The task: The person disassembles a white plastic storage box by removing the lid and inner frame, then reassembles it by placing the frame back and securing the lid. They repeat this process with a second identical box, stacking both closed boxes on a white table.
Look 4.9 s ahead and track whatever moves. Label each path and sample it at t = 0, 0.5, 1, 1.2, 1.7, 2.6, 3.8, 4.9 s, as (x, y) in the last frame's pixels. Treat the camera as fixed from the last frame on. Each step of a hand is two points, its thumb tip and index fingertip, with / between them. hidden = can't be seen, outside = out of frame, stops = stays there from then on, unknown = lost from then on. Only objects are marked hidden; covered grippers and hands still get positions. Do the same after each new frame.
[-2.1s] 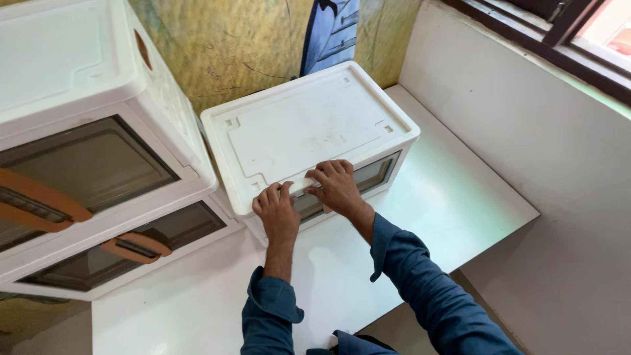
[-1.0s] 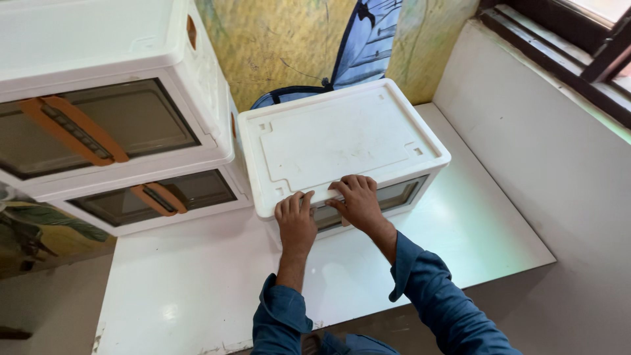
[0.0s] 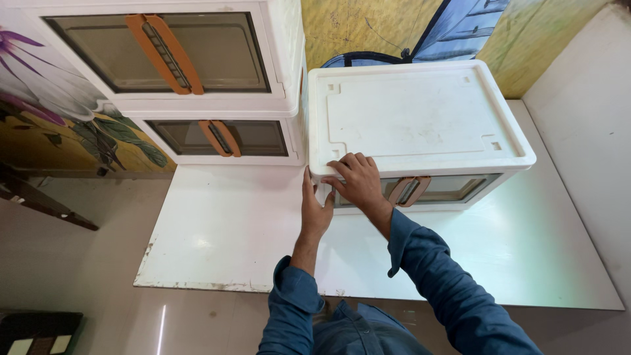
white plastic lid: (414, 115) (415, 116) (415, 119) (416, 119) (412, 118) (415, 118) (420, 121) (426, 119)
left hand: (333, 192)/(308, 166) (326, 177)/(311, 160) (327, 167)/(315, 157) (328, 165)/(319, 158) (333, 165)/(329, 159) (396, 181)/(379, 160) (419, 158)/(415, 161) (431, 156)/(430, 159)
right hand: (323, 181)/(331, 165) (329, 174)/(335, 161) (335, 173)/(340, 161) (336, 178)/(342, 163) (367, 168)/(366, 174) (439, 162)/(423, 167) (488, 147)/(479, 152) (480, 145)/(494, 138)

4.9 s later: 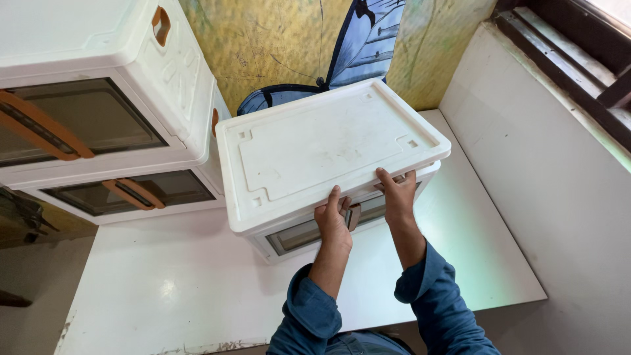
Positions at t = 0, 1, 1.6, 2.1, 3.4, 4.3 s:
white plastic lid: (328, 151) (326, 144) (322, 145) (333, 139) (313, 125) (339, 156)
left hand: (336, 187)/(340, 188) (369, 166)/(367, 166) (370, 169)/(365, 167) (313, 185)/(302, 182) (311, 187)/(300, 180) (308, 230)/(294, 216)
right hand: (381, 169)/(396, 159) (421, 146)/(422, 140) (399, 159)/(393, 153) (347, 174)/(340, 175) (346, 176)/(340, 177) (348, 223)/(344, 217)

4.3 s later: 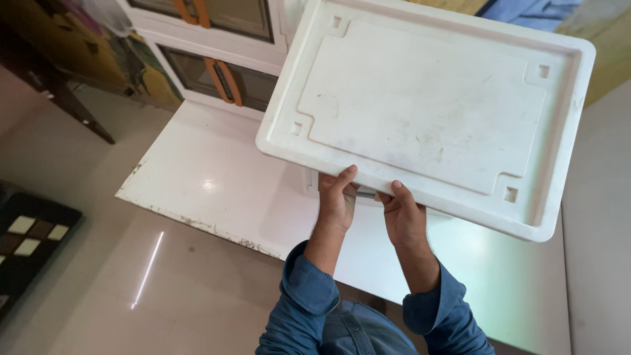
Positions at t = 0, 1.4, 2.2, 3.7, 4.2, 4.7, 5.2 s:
white plastic lid: (422, 106) (579, 311) (608, 305) outside outside outside outside
left hand: (354, 168)/(346, 151) (480, 286)/(480, 268) outside/(535, 352) outside outside (534, 347)/(533, 337) outside
right hand: (396, 181)/(394, 174) outside outside outside outside outside outside

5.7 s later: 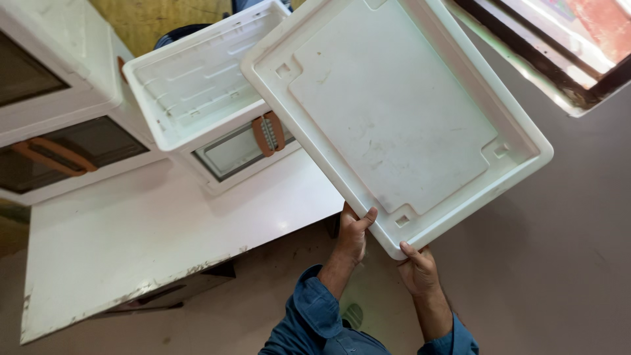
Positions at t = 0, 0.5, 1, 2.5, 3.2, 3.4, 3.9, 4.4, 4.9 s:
white plastic lid: (392, 106) (228, 165) (89, 230) (39, 267) (47, 267) (46, 265) (49, 262) (46, 262) (55, 254)
left hand: (376, 208)/(366, 191) (261, 285)/(251, 262) (153, 335)/(144, 313) (101, 292)/(92, 290) (118, 288)/(116, 291) (118, 287)/(120, 291) (128, 288)/(135, 292) (135, 279)/(139, 282) (140, 246)/(143, 238)
right hand: (405, 244)/(404, 221) (305, 302)/(300, 273) (211, 330)/(210, 302) (132, 276)/(133, 267) (129, 279)/(137, 270) (132, 279)/(145, 272) (146, 276)/(168, 261) (150, 272)/(165, 253) (169, 232)/(175, 221)

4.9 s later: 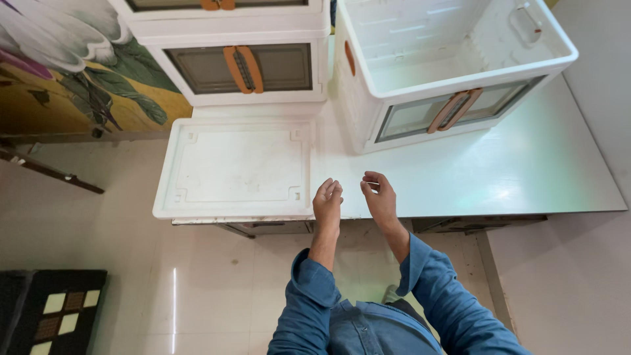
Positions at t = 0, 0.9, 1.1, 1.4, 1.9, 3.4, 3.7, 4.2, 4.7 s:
left hand: (337, 186)/(332, 179) (387, 136)/(385, 124) (382, 122)/(377, 108) (379, 101)/(365, 93) (380, 95)/(364, 92) (434, 76)/(412, 71) (435, 72)/(427, 68) (456, 68)/(442, 65) (474, 66)/(464, 62)
right hand: (363, 183)/(367, 175) (413, 124)/(415, 112) (410, 102)/(413, 92) (394, 95)/(396, 82) (392, 99)/(393, 89) (439, 74)/(442, 64) (447, 73)/(447, 58) (462, 76)/(468, 62) (484, 71)/(490, 59)

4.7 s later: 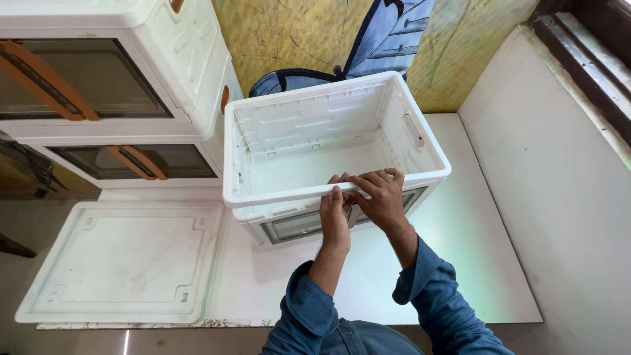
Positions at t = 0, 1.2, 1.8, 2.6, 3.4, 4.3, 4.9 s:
white rectangular rim frame: (330, 139) (328, 138) (328, 138) (323, 143) (326, 147) (344, 152) (351, 156)
white storage box with windowed doors: (332, 164) (332, 164) (332, 164) (332, 164) (332, 164) (339, 178) (345, 180)
left hand: (334, 186)/(337, 174) (343, 182)/(355, 172) (344, 182)/(355, 177) (367, 184)/(360, 174) (366, 181)/(369, 176) (365, 200)/(366, 195) (332, 202)/(322, 188)
right hand: (347, 190)/(350, 179) (376, 187)/(382, 175) (375, 190)/(379, 177) (383, 189)/(386, 178) (389, 186)/(392, 175) (411, 222)/(434, 215) (407, 220)/(422, 213)

